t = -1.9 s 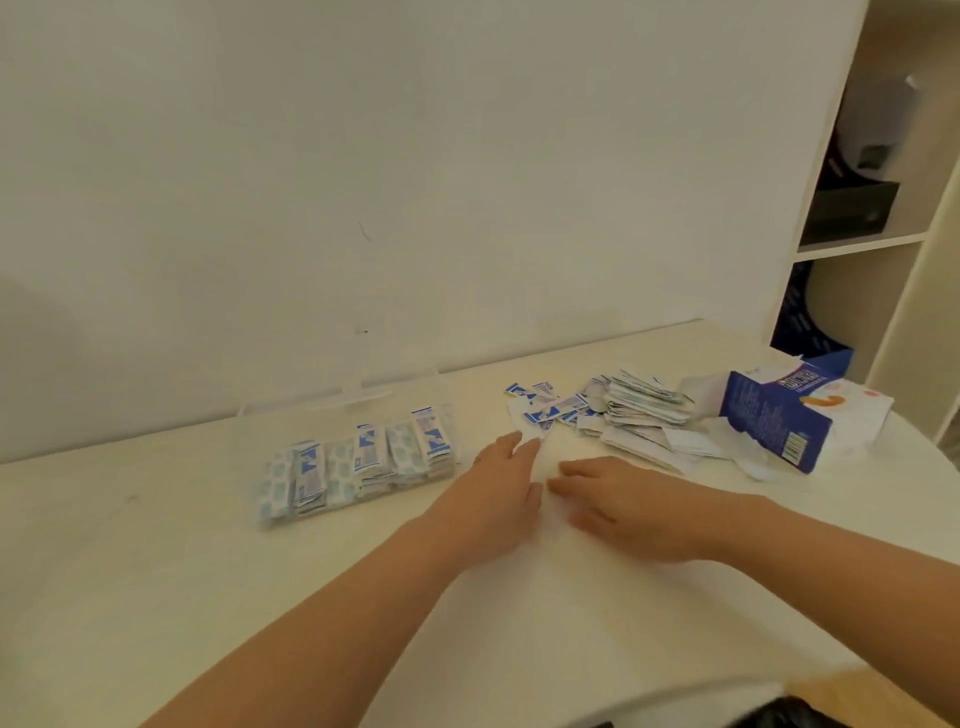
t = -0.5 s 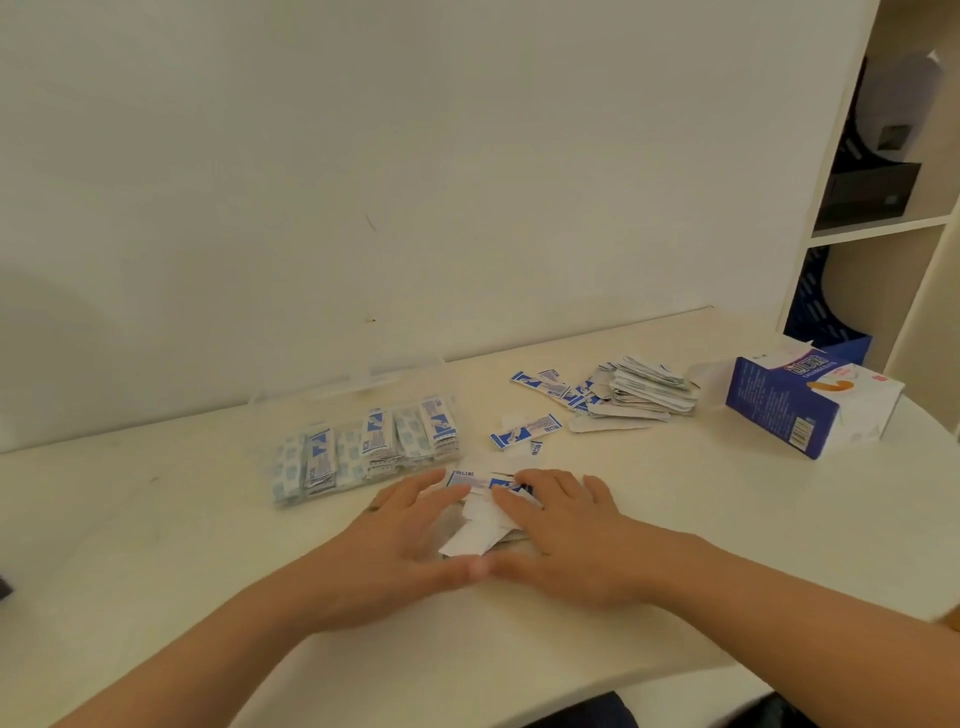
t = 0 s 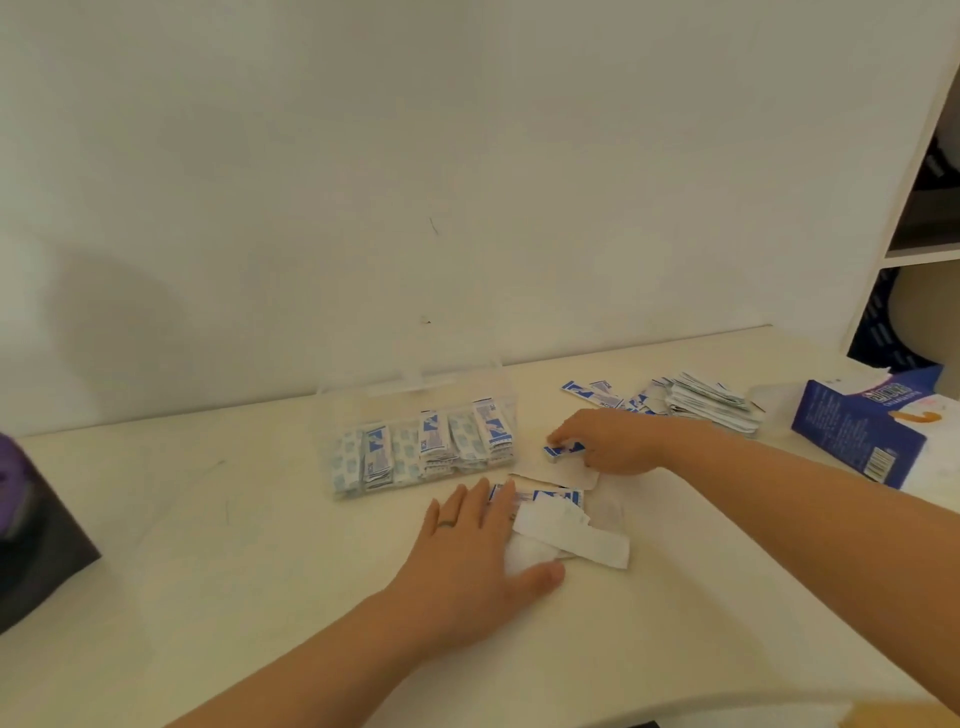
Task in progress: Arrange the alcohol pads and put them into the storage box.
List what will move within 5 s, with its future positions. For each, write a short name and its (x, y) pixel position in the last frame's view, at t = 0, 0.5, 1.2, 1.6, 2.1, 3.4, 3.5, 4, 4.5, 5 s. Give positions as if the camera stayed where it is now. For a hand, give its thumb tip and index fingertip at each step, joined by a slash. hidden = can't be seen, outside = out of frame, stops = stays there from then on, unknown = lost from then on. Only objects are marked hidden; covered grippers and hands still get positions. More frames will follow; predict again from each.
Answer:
bunch of mixed white-backed pad packets: (552, 524) (567, 535) (542, 531) (539, 537) (538, 531) (537, 560) (536, 571) (534, 566) (509, 519) (482, 475)
left hand: (559, 563)/(515, 473) (547, 560)/(513, 447) (508, 542)/(504, 497) (503, 496)/(502, 456) (540, 564)/(526, 450) (513, 552)/(500, 496) (511, 556)/(506, 493) (512, 606)/(509, 476) (478, 538)/(487, 499) (447, 499)/(451, 482)
right hand: (584, 455)/(548, 438) (595, 501)/(616, 475) (627, 412)/(632, 417) (555, 532)/(556, 489) (533, 559)/(532, 510) (547, 560)/(543, 522) (544, 584)/(530, 496) (540, 581)/(531, 515) (536, 524)/(540, 484) (521, 485)/(526, 476)

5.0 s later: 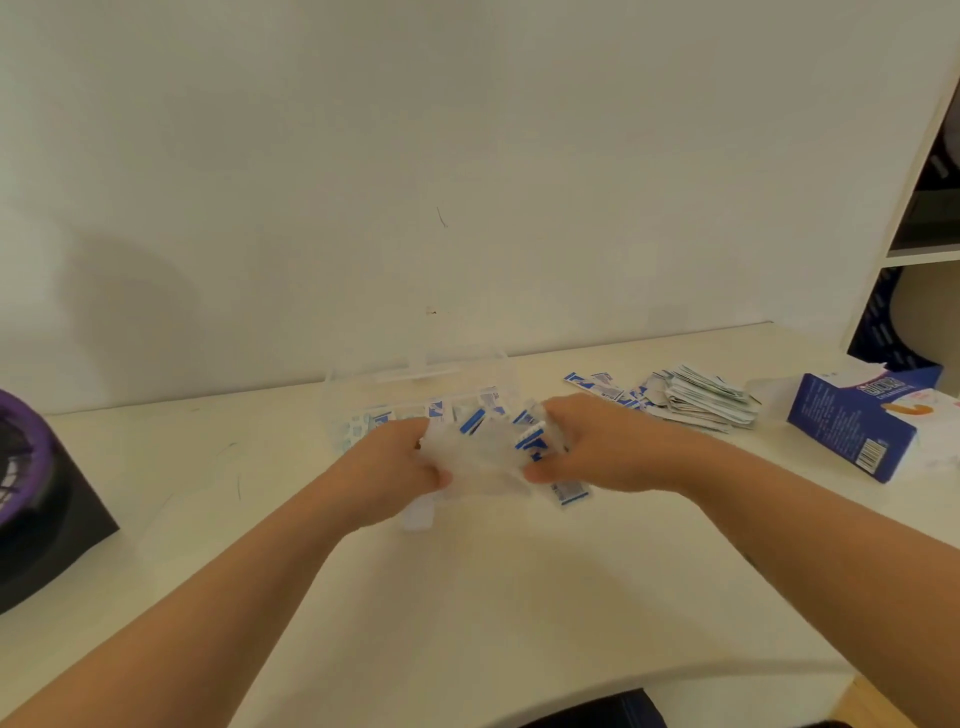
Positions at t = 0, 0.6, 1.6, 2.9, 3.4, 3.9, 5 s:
bunch of mixed white-backed pad packets: (487, 455) (574, 437) (506, 454) (484, 474) (427, 501) (424, 500) (414, 512)
left hand: (452, 479)/(457, 463) (460, 488)/(472, 464) (528, 472)/(487, 397) (518, 482)/(523, 467) (414, 440)/(456, 465) (443, 480)/(467, 450) (455, 491)/(453, 488)
right hand: (524, 466)/(529, 457) (563, 458)/(569, 444) (502, 495)/(497, 432) (634, 474)/(630, 463) (522, 440)/(505, 442) (441, 465)/(458, 418) (465, 446)/(473, 432)

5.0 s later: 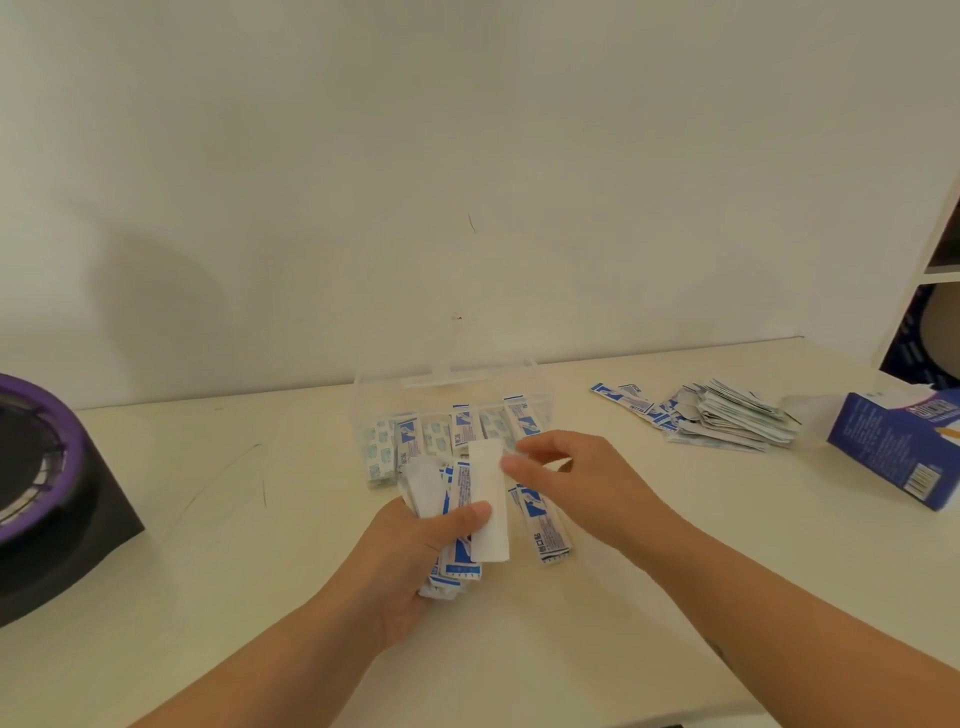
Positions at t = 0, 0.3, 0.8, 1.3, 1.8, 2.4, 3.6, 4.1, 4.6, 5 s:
bunch of mixed white-backed pad packets: (447, 525) (435, 521) (460, 530) (461, 537) (465, 534) (484, 545) (483, 549) (479, 537) stops
stack of pale green patterned pad packets: (489, 500) (548, 443) (610, 536) stops
left hand: (491, 506)/(486, 501) (457, 500)/(466, 485) (496, 515)/(500, 505) (499, 506)/(505, 495) (474, 526)/(484, 496) (520, 528)/(524, 500) (506, 528)/(524, 507) (495, 515)/(508, 489) (502, 516)/(525, 500) (513, 523)/(520, 504)
right hand: (501, 459)/(507, 444) (547, 442)/(535, 435) (564, 461)/(558, 450) (492, 493)/(481, 490) (532, 450)/(546, 422) (515, 486)/(503, 476) (521, 490)/(527, 485) (486, 504)/(498, 496) (501, 508)/(507, 506) (504, 497)/(497, 481)

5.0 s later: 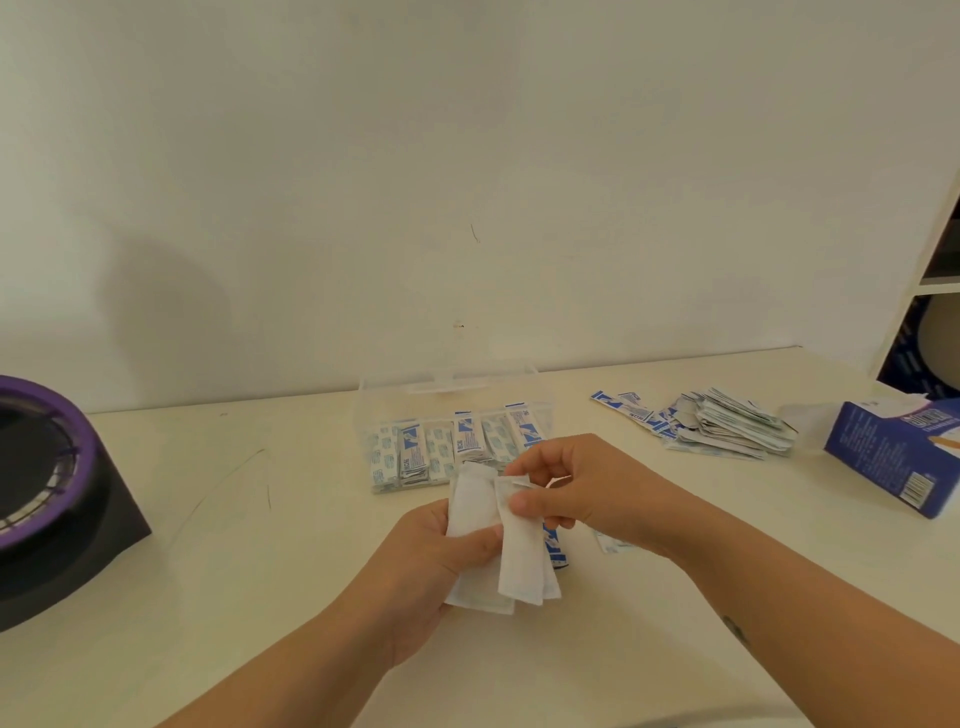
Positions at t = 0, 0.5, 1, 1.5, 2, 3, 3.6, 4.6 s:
bunch of mixed white-backed pad packets: (480, 540) (437, 516) (486, 534) (489, 539) (486, 532) (484, 541) (497, 538) (477, 511)
stack of pale green patterned pad packets: (612, 542) (612, 542) (612, 542) (612, 542) (612, 506) (615, 544) stops
left hand: (515, 527)/(522, 509) (461, 489)/(470, 491) (498, 525)/(521, 507) (510, 530)/(532, 524) (499, 514)/(518, 510) (509, 521)/(520, 522) (485, 509)/(517, 502) (497, 482)/(505, 480)
right hand: (506, 502)/(500, 486) (538, 492)/(533, 497) (529, 462)/(526, 467) (534, 497)/(514, 477) (595, 513)/(577, 506) (516, 495)/(529, 500) (520, 492)/(520, 496) (558, 470)/(549, 472)

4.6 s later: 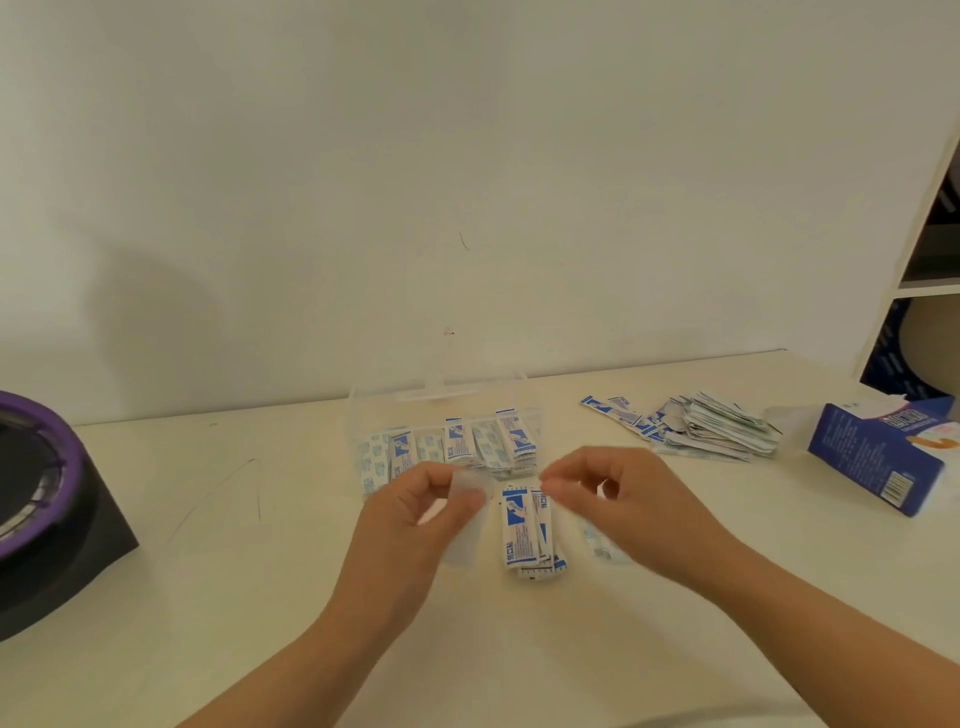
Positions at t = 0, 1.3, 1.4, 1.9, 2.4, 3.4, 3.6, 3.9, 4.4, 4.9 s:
stack of pale green patterned pad packets: (603, 542) (604, 516) (602, 513) (598, 481) (395, 604) (447, 339) (471, 336) (483, 408) (488, 444) (491, 444)
left hand: (485, 488)/(492, 486) (541, 584)/(556, 547) (538, 583)/(556, 545) (555, 542)/(553, 453) (368, 609)/(402, 582) (415, 353)/(421, 290) (455, 340)/(475, 342) (458, 395)/(471, 396) (455, 407)/(457, 428) (451, 434)/(457, 441)
right hand: (546, 475)/(537, 478) (575, 522)/(594, 485) (576, 526)/(592, 491) (597, 491)/(628, 495) (411, 583)/(393, 571) (452, 329)/(439, 318) (483, 309)/(465, 308) (485, 384)/(471, 392) (491, 405)/(482, 417) (483, 418)/(466, 411)

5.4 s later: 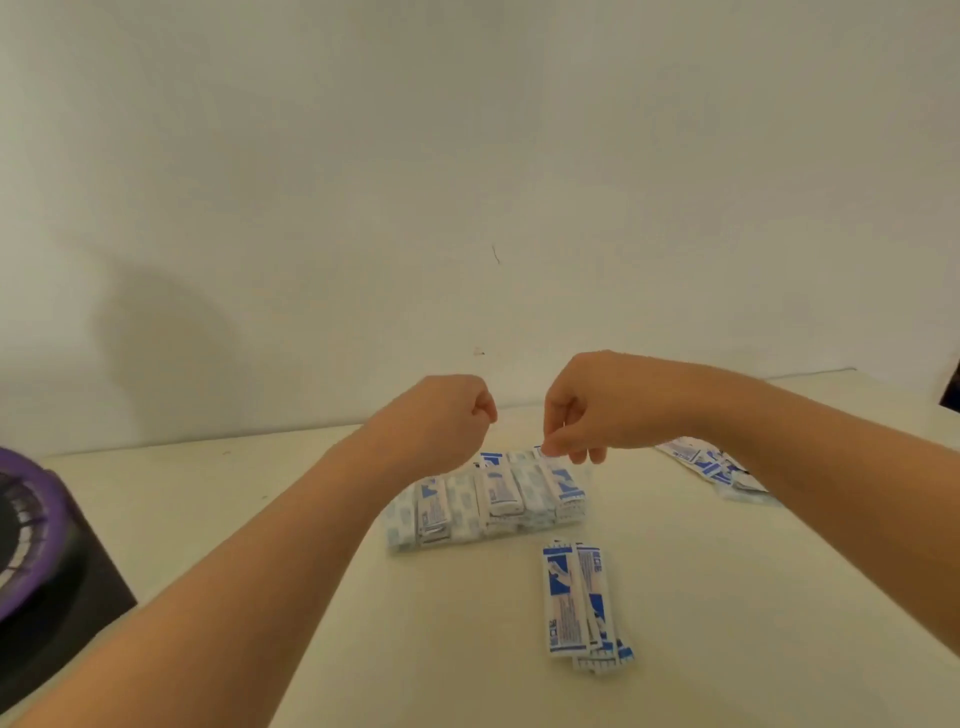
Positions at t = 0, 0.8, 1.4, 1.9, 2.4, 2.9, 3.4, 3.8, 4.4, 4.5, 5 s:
stack of blue-and-white pad packets: (581, 605) (589, 590) (580, 587) (590, 582) (565, 614) (554, 631) (532, 638) (525, 652) (545, 582) (547, 584) (564, 584)
left hand: (472, 402)/(499, 414) (622, 634)/(564, 537) (551, 616)/(565, 499) (501, 561)/(546, 521) (534, 639)/(530, 582) (531, 670)/(544, 574) (527, 660)/(537, 579) (492, 627)/(510, 605) (506, 540)/(542, 536) (541, 569)/(566, 535) (535, 591)/(568, 535)
right hand: (536, 445)/(552, 450) (580, 606)/(571, 566) (587, 593)/(585, 571) (607, 582)/(602, 585) (590, 604)/(560, 587) (588, 617)/(555, 604) (551, 619)/(519, 603) (542, 668)/(533, 622) (557, 588)/(562, 565) (550, 593)/(553, 566) (576, 594)/(550, 527)

